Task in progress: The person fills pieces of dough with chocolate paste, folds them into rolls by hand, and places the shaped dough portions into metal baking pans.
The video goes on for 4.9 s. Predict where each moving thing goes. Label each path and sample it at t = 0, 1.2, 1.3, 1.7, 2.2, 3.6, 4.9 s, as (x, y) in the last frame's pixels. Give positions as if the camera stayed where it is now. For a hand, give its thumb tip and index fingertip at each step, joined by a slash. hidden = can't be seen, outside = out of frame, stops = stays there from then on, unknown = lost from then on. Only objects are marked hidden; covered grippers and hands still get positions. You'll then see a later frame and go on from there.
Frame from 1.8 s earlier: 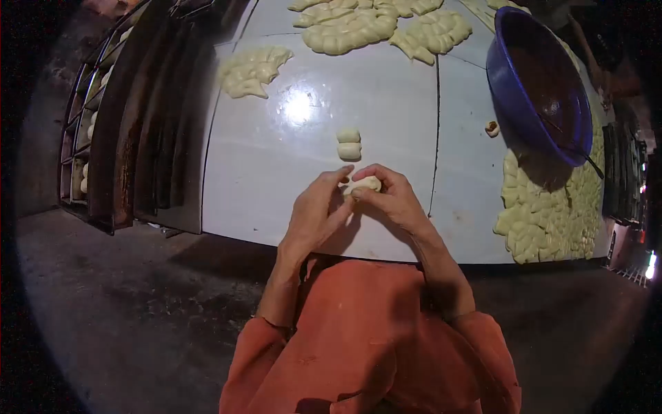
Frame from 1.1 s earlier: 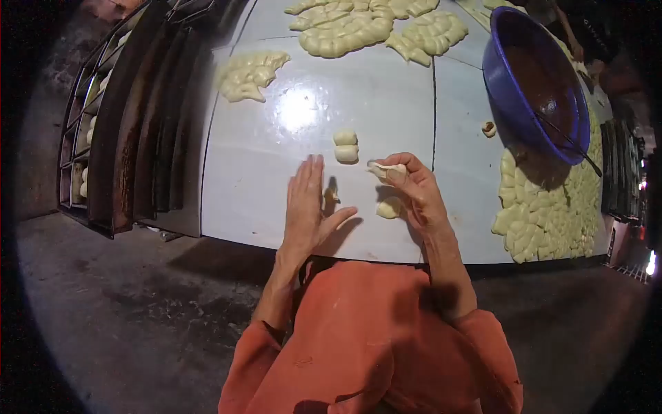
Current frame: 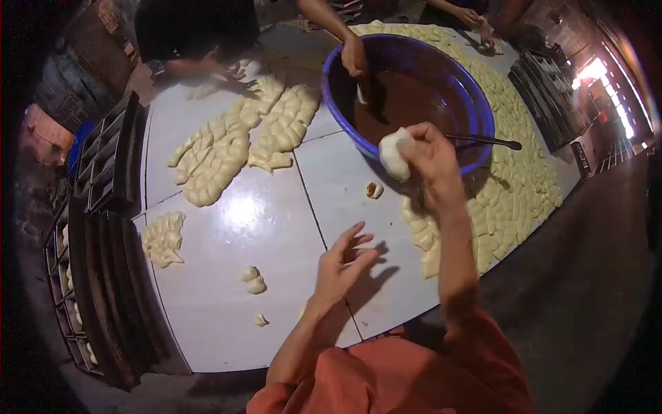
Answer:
pale dough piece for a filled roll: (395, 154) (316, 245) (304, 244) (295, 265) (298, 283) (269, 272) (269, 272)
pale dough piece for a filled roll: (315, 307) (315, 307) (315, 307) (315, 307) (315, 307) (314, 303) (390, 145)
left hand: (373, 250)/(361, 222) (299, 253)/(302, 244) (294, 259)/(296, 248) (268, 258)/(273, 251) (279, 284)/(288, 272) (301, 320)/(298, 303) (333, 261)/(331, 247)
right hand: (405, 135)/(400, 136) (311, 269)/(302, 239) (305, 265)/(293, 248) (286, 279)/(277, 260) (283, 287)/(286, 275) (298, 310)/(296, 302) (384, 145)/(387, 145)

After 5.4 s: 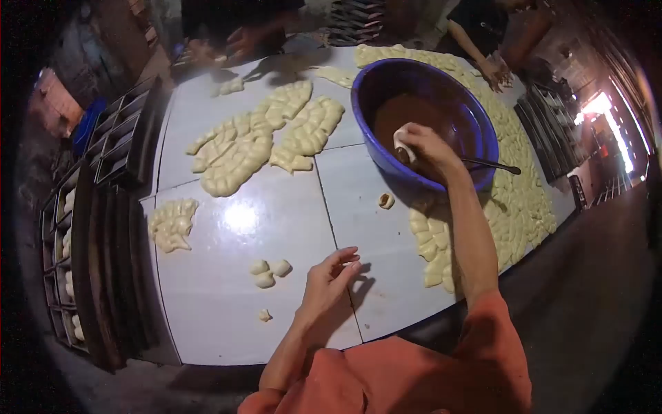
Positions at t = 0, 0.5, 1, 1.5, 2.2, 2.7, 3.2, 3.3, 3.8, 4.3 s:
pale dough piece for a filled roll: (404, 145) (336, 228) (288, 248) (292, 268) (291, 285) (280, 252) (272, 268) stops
pale dough piece for a filled roll: hidden hidden hidden hidden hidden hidden hidden hidden (284, 161) (321, 245)
left hand: (356, 262)/(354, 248) (312, 229)/(328, 226) (282, 250)/(283, 237) (276, 259)/(286, 253) (290, 290)/(295, 276) (260, 285)/(238, 259) (260, 281)/(257, 267) (261, 288)/(257, 271) (270, 297)/(239, 255) (300, 276)/(290, 260)
right hand: (400, 132)/(397, 136) (348, 211)/(340, 205) (293, 253)/(290, 247) (289, 269)/(286, 261) (286, 270)/(296, 271) (278, 257)/(275, 246) (270, 280)/(264, 265) (274, 286)/(265, 270) (291, 166)/(295, 153) (319, 241)/(323, 236)

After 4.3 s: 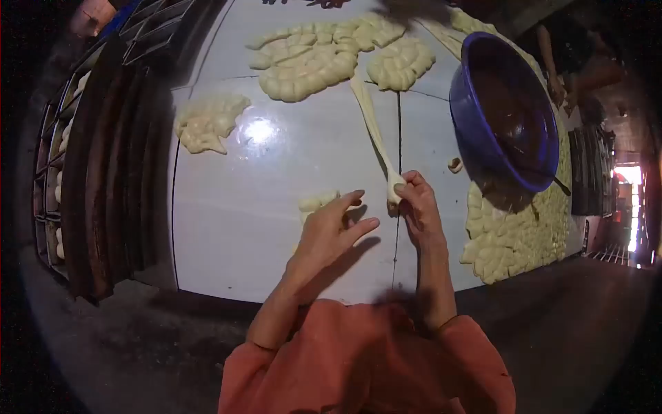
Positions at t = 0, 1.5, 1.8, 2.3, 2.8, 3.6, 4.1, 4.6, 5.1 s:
pale dough piece for a filled roll: (395, 188) (509, 135) (488, 137) (459, 175) (404, 177) (379, 218) (363, 201) (350, 203) (350, 203)
left hand: (372, 218)/(358, 195) (442, 211)/(437, 195) (436, 208)/(429, 197) (453, 170)/(459, 171) (413, 181)/(409, 169) (385, 219)/(392, 205) (325, 215)/(317, 198) (358, 221)/(350, 198) (438, 268)/(448, 248)
right hand: (396, 183)/(399, 180) (516, 125)/(513, 121) (489, 138)/(485, 136) (480, 162)/(475, 152) (410, 187)/(410, 179) (386, 211)/(394, 204) (374, 208)/(373, 194) (444, 240)/(453, 232) (474, 272)/(474, 264)

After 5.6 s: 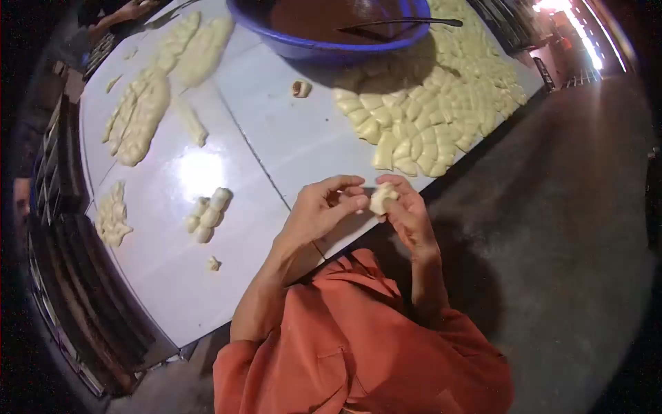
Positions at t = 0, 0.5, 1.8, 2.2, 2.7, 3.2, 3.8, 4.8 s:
pale dough piece for a filled roll: (383, 198) (339, 172) (293, 43) (254, 139) (224, 164) (225, 167) (223, 177) (233, 172)
left hand: (363, 193)/(363, 185) (310, 173)/(284, 142) (273, 87)/(285, 82) (228, 147)/(240, 140) (208, 170)/(212, 157) (203, 171)/(212, 161) (203, 177)/(215, 175) (167, 191)/(181, 182)
right hand: (383, 195)/(376, 180) (330, 179)/(333, 166) (278, 9)/(276, 17) (244, 147)/(237, 123) (214, 169)/(211, 163) (216, 174)/(212, 164) (213, 174)/(206, 162) (226, 168)/(222, 161)

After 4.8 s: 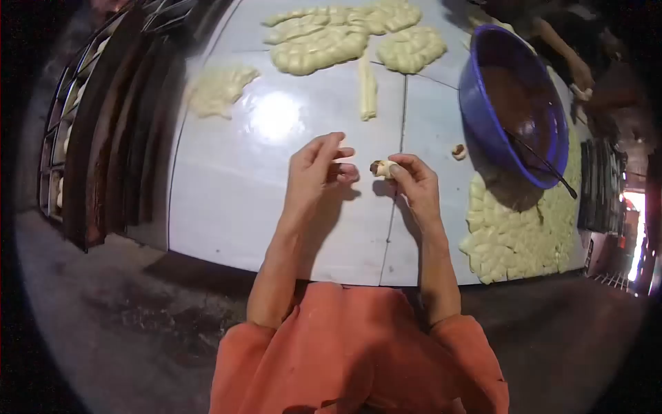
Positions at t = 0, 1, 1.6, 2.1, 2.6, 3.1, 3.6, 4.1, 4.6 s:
pale dough piece for a filled roll: (384, 169) (481, 154) (469, 155) stops
pale dough piece for a filled roll: hidden hidden hidden (484, 256) (482, 259) (480, 266) (457, 242) (433, 221) (466, 208)
left hand: (336, 134)/(342, 136) (421, 142)/(419, 147) (467, 98)/(485, 114) (523, 160)/(523, 117) (479, 251)/(490, 246) (473, 270)/(480, 249) (451, 250)/(448, 242) (427, 218)/(426, 213) (482, 228)/(476, 166)
right hand: (393, 166)/(390, 156) (484, 158)/(486, 153) (486, 174)/(485, 167) (501, 250)/(499, 246) (479, 266)/(485, 262) (490, 281)/(490, 253) (462, 241)/(465, 218) (433, 222)/(434, 204) (479, 199)/(476, 192)

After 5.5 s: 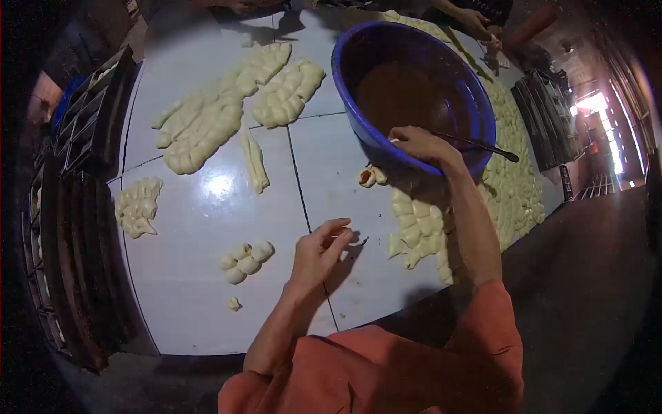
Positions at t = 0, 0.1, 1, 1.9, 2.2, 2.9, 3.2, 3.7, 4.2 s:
pale dough piece for a filled roll: (395, 141) (405, 137) (311, 200) (302, 236) (289, 235) (254, 239) stops
left hand: (346, 229)/(346, 218) (351, 229)/(350, 218) (302, 211)/(303, 198) (290, 230)/(298, 219) (287, 239)/(286, 226) (254, 270)/(233, 239) (257, 267)/(232, 234) (221, 197)/(215, 182) (223, 140)/(223, 133)
right hand: (392, 146)/(392, 143) (399, 122)/(396, 127) (314, 219)/(309, 204) (295, 232)/(302, 222) (282, 227)/(291, 224) (253, 242)/(248, 229) (252, 250)/(247, 237) (236, 148)/(248, 127) (265, 156)/(270, 160)

